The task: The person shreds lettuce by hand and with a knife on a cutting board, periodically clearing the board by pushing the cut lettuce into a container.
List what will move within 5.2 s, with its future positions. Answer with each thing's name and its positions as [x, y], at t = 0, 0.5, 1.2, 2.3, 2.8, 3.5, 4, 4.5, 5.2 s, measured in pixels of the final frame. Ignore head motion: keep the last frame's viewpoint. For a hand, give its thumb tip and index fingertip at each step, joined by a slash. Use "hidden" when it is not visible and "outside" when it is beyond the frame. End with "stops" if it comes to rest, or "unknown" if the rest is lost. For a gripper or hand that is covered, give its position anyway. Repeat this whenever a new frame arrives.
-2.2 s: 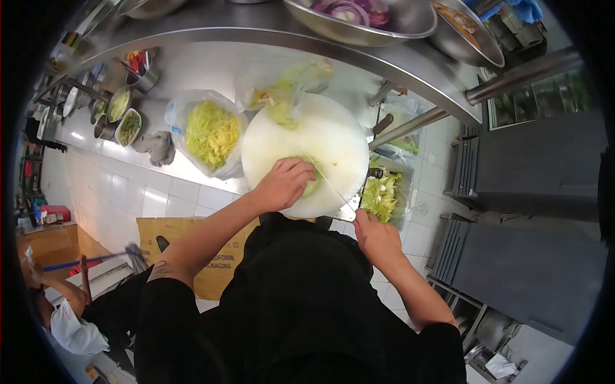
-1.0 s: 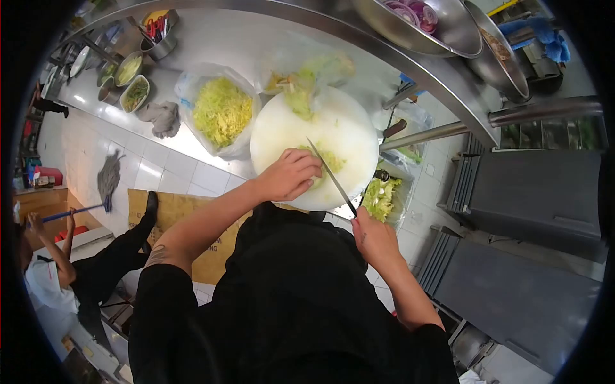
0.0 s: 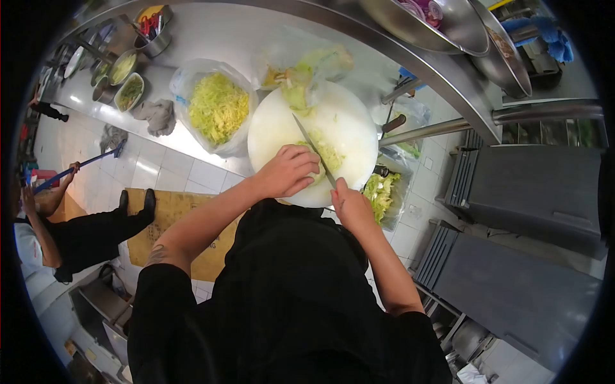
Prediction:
red-handled chef's knife: [320, 158] [328, 171] [335, 180] [322, 169] [333, 183] [317, 167] [326, 177] [316, 162] [322, 173]
right hand: [333, 193]/[340, 189] [342, 208]/[349, 204] [350, 217]/[358, 213] [335, 205]/[344, 202] [346, 218]/[354, 214] [330, 203]/[339, 200] [337, 214]/[346, 211] [324, 196]/[333, 196] [336, 206]/[344, 203]

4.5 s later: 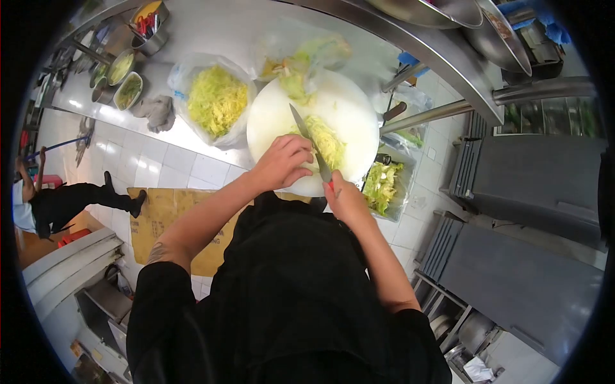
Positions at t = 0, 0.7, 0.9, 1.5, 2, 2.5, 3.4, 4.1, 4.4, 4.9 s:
red-handled chef's knife: [316, 151] [322, 160] [314, 155] [321, 164] [328, 158] [327, 163] [318, 155] [312, 154] [316, 161] [305, 148]
left hand: [307, 172]/[310, 161] [304, 170]/[308, 162] [303, 170]/[308, 161] [303, 169]/[308, 161] [307, 168]/[313, 161] [305, 167]/[312, 161] [304, 167]/[308, 162] [299, 168]/[306, 162] stops
right hand: [325, 185]/[334, 184] [337, 194]/[346, 190] [326, 189]/[334, 186] [336, 198]/[344, 196] [344, 194]/[352, 191] [347, 199]/[355, 196] [334, 187]/[343, 185] [327, 188]/[337, 186] [333, 197]/[341, 194] [323, 181]/[332, 180]

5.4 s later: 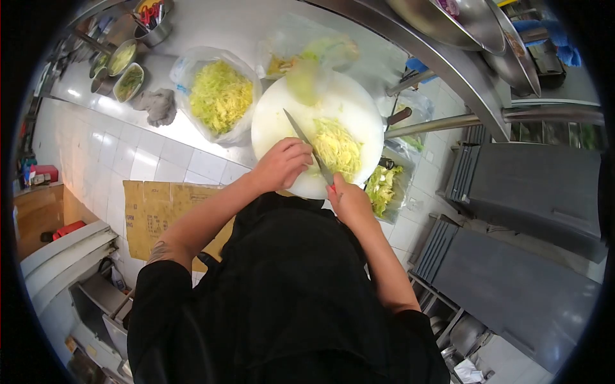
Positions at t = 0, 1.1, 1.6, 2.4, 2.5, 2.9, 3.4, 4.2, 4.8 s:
left hand: [304, 169]/[310, 162] [304, 166]/[312, 158] [299, 163]/[307, 159] [299, 163]/[304, 160] [298, 163]/[303, 160] [295, 162]/[301, 161] stops

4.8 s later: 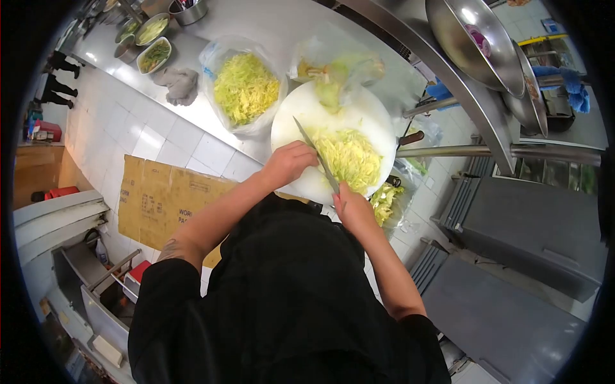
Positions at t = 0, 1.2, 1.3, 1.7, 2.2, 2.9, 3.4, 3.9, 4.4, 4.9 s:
red-handled chef's knife: [322, 161] [320, 159] [325, 166] [320, 169] [392, 189] [357, 186] [354, 185] [241, 104] [296, 131] [387, 171]
lettuce portion, sliced into shreds: [346, 159] [345, 157] [345, 158] [345, 159] [360, 165] [356, 165] [356, 160] [229, 64] hidden hidden
left hand: [309, 163]/[314, 164] [303, 163]/[310, 163] [302, 162]/[309, 163] [296, 164]/[305, 164] [341, 191]/[346, 141] [362, 194]/[378, 163] [363, 178]/[372, 167] [244, 62]/[241, 50] [258, 71]/[254, 51] [317, 127]/[317, 111]
right hand: [337, 196]/[345, 193] [332, 192]/[341, 190] [339, 198]/[348, 195] [331, 200]/[341, 197] [387, 217]/[386, 215] [334, 206]/[342, 204] [323, 203]/[332, 199] [238, 112]/[247, 104] [290, 185]/[298, 172] [380, 205]/[389, 188]

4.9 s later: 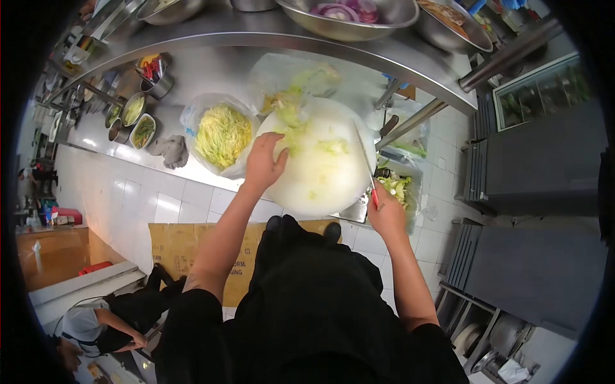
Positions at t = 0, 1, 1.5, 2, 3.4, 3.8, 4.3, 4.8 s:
red-handled chef's knife: [367, 165] [316, 199] [260, 173] [356, 195] [354, 209] [331, 174] [360, 203] [360, 197]
small lettuce head: [291, 111] [291, 111] [291, 111] [303, 103] [316, 179] [290, 158] [325, 167] [319, 169]
small clump of lettuce scraps: [333, 147] [320, 176] [212, 124] hidden hidden hidden hidden hidden
left hand: [286, 149]/[281, 136] [332, 174]/[331, 155] [209, 120]/[205, 110] [308, 114]/[290, 96] [309, 183]/[304, 160] [278, 168]/[281, 141] [299, 192]/[321, 177] [292, 166]/[294, 161]
right hand: [372, 199]/[375, 180] [308, 223]/[310, 221] [274, 207]/[280, 201] [358, 231]/[361, 229] [363, 244]/[369, 239] [328, 198]/[330, 193] [359, 239]/[365, 226] [359, 233]/[365, 232]

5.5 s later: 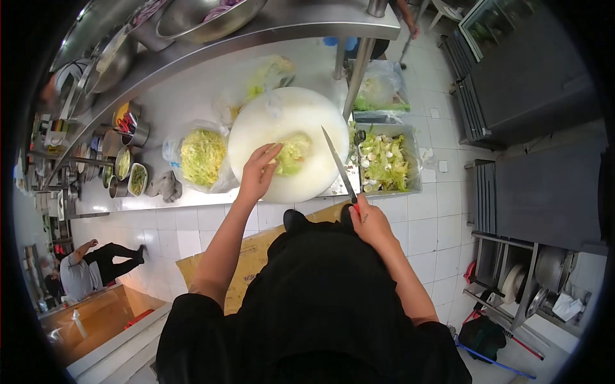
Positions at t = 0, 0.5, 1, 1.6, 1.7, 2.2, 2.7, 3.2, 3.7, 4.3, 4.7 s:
red-handled chef's knife: [342, 172] [343, 175] [346, 170] [295, 160] [304, 160] [411, 198] [346, 163] [328, 165] [355, 165] [370, 162] [343, 156]
small lettuce head: [290, 155] [285, 149] [295, 155] [320, 158] [326, 159] [343, 159] [289, 164] [284, 161] [287, 156] [299, 156] [285, 157]
loose outer lettuce leaf: [300, 144] [344, 127] hidden hidden hidden hidden hidden hidden hidden hidden hidden
left hand: [279, 164]/[279, 145] [344, 114]/[347, 106] [299, 172]/[286, 136] [324, 180]/[320, 155] [329, 184]/[324, 155] [341, 181]/[335, 145] [299, 181]/[281, 149] [290, 181]/[274, 144] [317, 157]/[307, 120] [324, 157]/[318, 120] [297, 142]/[297, 122]
right hand: [352, 209]/[358, 204] [353, 208]/[359, 205] [355, 205]/[359, 199] [338, 195]/[330, 168] [345, 197]/[338, 170] [409, 207]/[413, 192] [362, 199]/[364, 183] [344, 197]/[349, 194] [367, 199]/[370, 193] [384, 197]/[386, 186] [351, 193]/[357, 183]

